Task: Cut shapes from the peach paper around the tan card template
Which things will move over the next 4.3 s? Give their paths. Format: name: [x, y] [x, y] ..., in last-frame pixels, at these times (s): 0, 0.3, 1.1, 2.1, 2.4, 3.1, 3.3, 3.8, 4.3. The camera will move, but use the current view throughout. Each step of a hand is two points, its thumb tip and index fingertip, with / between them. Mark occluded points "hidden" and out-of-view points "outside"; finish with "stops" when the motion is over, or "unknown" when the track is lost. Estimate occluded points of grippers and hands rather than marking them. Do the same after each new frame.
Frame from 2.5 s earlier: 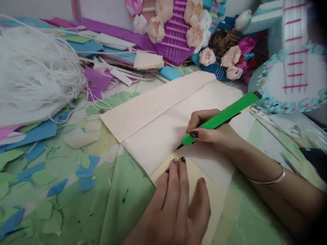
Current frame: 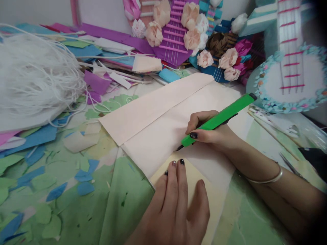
left hand: [196, 207]/[199, 185] [196, 206]/[198, 185] [200, 211]/[199, 187] [194, 209]/[199, 186] [197, 210]/[199, 186] [200, 211]/[199, 186] [201, 212]/[199, 185] [194, 209]/[200, 186] [213, 244]/[204, 185]

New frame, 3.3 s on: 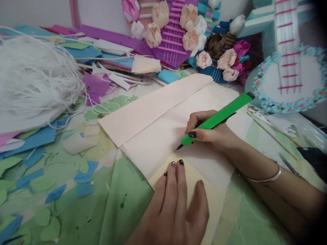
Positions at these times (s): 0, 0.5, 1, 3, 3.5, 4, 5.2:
green utility knife: [215, 120] [215, 119] [215, 120] [248, 126] [257, 123] [252, 125] [245, 132]
tan card template: [191, 195] [191, 195] [191, 195] hidden hidden [142, 103] [142, 103]
peach paper sheet: [169, 131] [169, 131] [169, 131] [184, 130] [176, 128] [187, 139] [198, 151]
white backing sheet: hidden hidden hidden [185, 216] [157, 215] outside outside
left hand: [201, 212]/[198, 186] [194, 210]/[199, 186] [213, 244]/[203, 185] unknown
right hand: [188, 134]/[189, 134] [188, 133]/[190, 134] [189, 132]/[191, 134] [240, 122]/[244, 116] [251, 120]/[254, 114] [248, 122]/[251, 116] [233, 131]/[237, 120]

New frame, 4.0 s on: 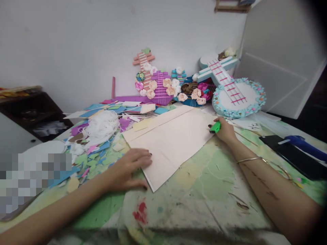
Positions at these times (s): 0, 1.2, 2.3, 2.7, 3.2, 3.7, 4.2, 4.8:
green utility knife: [216, 127] [203, 131] [192, 139] [193, 138] [196, 135] [192, 141] [187, 143] [179, 166]
peach paper sheet: [169, 140] [172, 142] [171, 140] [171, 138] [171, 135] [172, 134] [172, 133] [172, 129]
white backing sheet: [154, 190] [168, 165] stops
left hand: [148, 176]/[150, 162] [165, 169]/[171, 170] [164, 160]/[168, 158] [162, 154]/[165, 154] [159, 147]/[161, 147] [156, 141]/[156, 141] [154, 138]/[154, 139] [145, 129]/[144, 129]
right hand: [212, 126]/[214, 122] [196, 131]/[198, 125] [181, 137]/[184, 130] [181, 137]/[184, 130] [183, 133]/[187, 125] [177, 147]/[181, 130] [175, 150]/[176, 136] [170, 172]/[166, 161]

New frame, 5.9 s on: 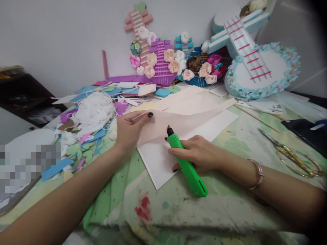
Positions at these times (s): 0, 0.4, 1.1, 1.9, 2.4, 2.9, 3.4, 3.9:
green utility knife: [186, 163] [188, 171] [188, 181] [187, 179] stops
left hand: [151, 114]/[150, 113] [155, 114]/[154, 113] [135, 143]/[127, 136] [148, 147]/[147, 134] unknown
right hand: [176, 169]/[172, 155] [181, 172]/[175, 164] [178, 179]/[169, 175] [179, 178]/[167, 174] [179, 176]/[171, 174] stops

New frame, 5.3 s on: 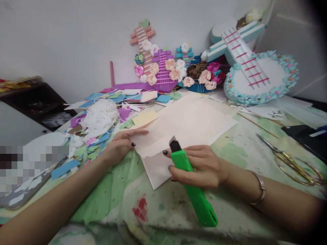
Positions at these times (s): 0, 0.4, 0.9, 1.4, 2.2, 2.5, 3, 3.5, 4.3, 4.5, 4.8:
green utility knife: [192, 183] [189, 155] [192, 150] [190, 151] [190, 151] [188, 153] [187, 152] [189, 147] stops
peach paper sheet: [181, 127] [175, 130] [168, 133] stops
left hand: [141, 145]/[149, 133] [146, 137]/[146, 124] [144, 137]/[144, 122] [163, 169]/[165, 158] [165, 164]/[174, 161] [162, 163]/[173, 161] [157, 164]/[171, 161] [157, 162]/[166, 158] [151, 159]/[168, 154] [150, 159]/[167, 156] [152, 159]/[164, 158]
right hand: [175, 178]/[171, 172] [176, 156]/[172, 146] [182, 153]/[174, 142] [179, 155]/[173, 143] [177, 154]/[173, 142] [175, 156]/[171, 142] [175, 156]/[172, 143] [177, 147]/[175, 137] stops

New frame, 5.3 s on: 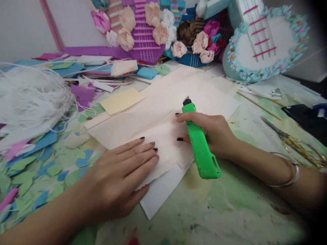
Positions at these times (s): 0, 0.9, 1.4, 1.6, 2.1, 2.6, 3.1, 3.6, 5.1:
green utility knife: [199, 140] [195, 138] [195, 138] [195, 138] [195, 138] [197, 137] [189, 145] [189, 144] [188, 137]
peach paper sheet: [161, 122] [162, 123] [162, 123] [162, 123] [162, 124] [162, 128] [162, 132] stops
left hand: [148, 176]/[160, 164] [143, 179]/[163, 170] [139, 180]/[162, 168] [141, 181]/[159, 169] [139, 180]/[161, 171] [138, 170]/[157, 158] [144, 178]/[165, 168] [141, 175]/[165, 166] [133, 173]/[154, 164]
right hand: [181, 139]/[179, 124] [177, 142]/[176, 126] [177, 143]/[176, 126] [176, 143]/[176, 126] [176, 142]/[176, 126] [178, 138]/[177, 121] [171, 150]/[170, 130] [170, 150]/[170, 130] [171, 138]/[174, 123]

